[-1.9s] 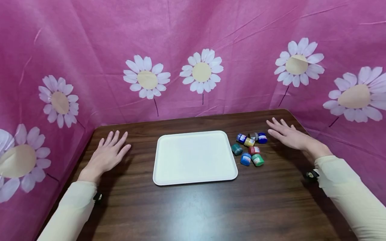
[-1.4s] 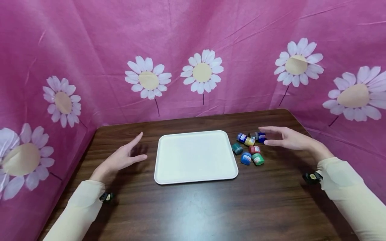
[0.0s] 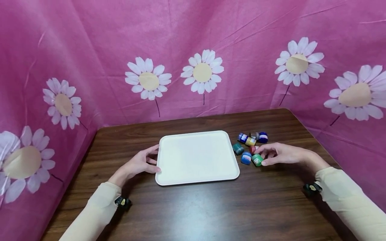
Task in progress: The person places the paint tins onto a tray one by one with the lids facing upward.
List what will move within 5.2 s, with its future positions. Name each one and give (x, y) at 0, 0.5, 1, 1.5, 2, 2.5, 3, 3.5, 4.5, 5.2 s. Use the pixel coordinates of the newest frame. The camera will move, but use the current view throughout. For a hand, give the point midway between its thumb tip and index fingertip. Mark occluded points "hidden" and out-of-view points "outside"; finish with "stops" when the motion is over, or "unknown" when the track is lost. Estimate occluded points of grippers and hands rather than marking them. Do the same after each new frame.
light green paint tin: (258, 160) (259, 162) (258, 162) (258, 162) (258, 161) (258, 161) (259, 159) (254, 149) (230, 138) (211, 135)
right hand: (264, 161) (266, 162) (264, 163) (264, 164) (264, 164) (264, 162) (265, 160) (259, 150) (234, 140) (213, 137)

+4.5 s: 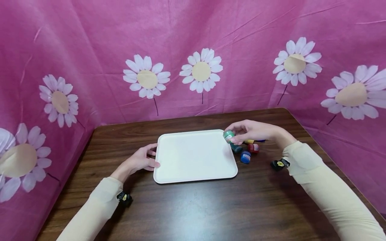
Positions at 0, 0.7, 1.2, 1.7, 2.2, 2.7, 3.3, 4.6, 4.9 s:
light green paint tin: (229, 137) (210, 134) (196, 135) (185, 133) (177, 133) (170, 138) (167, 140) stops
right hand: (233, 139) (212, 135) (197, 135) (185, 134) (177, 134) (171, 140) (167, 141) stops

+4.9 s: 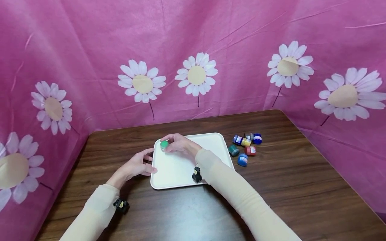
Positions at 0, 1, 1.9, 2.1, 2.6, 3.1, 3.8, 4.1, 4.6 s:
right hand: (164, 148) (167, 145) (202, 139) (217, 143) (247, 149) (252, 156) (250, 161) (247, 164) (247, 165)

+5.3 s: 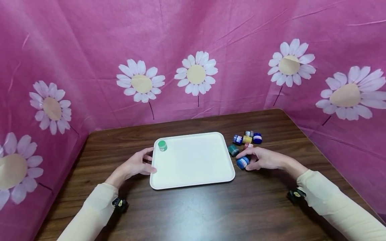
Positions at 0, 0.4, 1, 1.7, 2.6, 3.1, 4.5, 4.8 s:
light blue paint tin: (243, 163) (242, 163) (243, 163) (243, 163) (242, 162) (237, 157) (202, 148) (197, 143)
right hand: (247, 165) (247, 165) (247, 166) (246, 165) (246, 165) (241, 159) (202, 150) (197, 146)

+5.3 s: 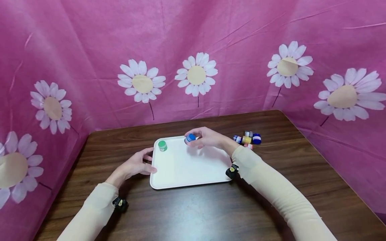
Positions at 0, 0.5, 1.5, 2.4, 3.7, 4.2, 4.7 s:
light blue paint tin: (190, 139) (186, 138) (180, 141) stops
right hand: (189, 142) (186, 140) (180, 144) stops

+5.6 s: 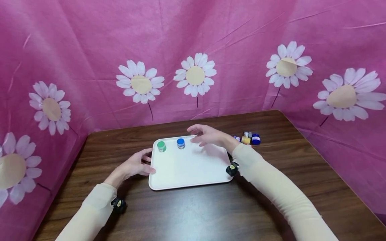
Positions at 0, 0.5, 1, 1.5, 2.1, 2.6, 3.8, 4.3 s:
right hand: (192, 137) (221, 139) (234, 151) stops

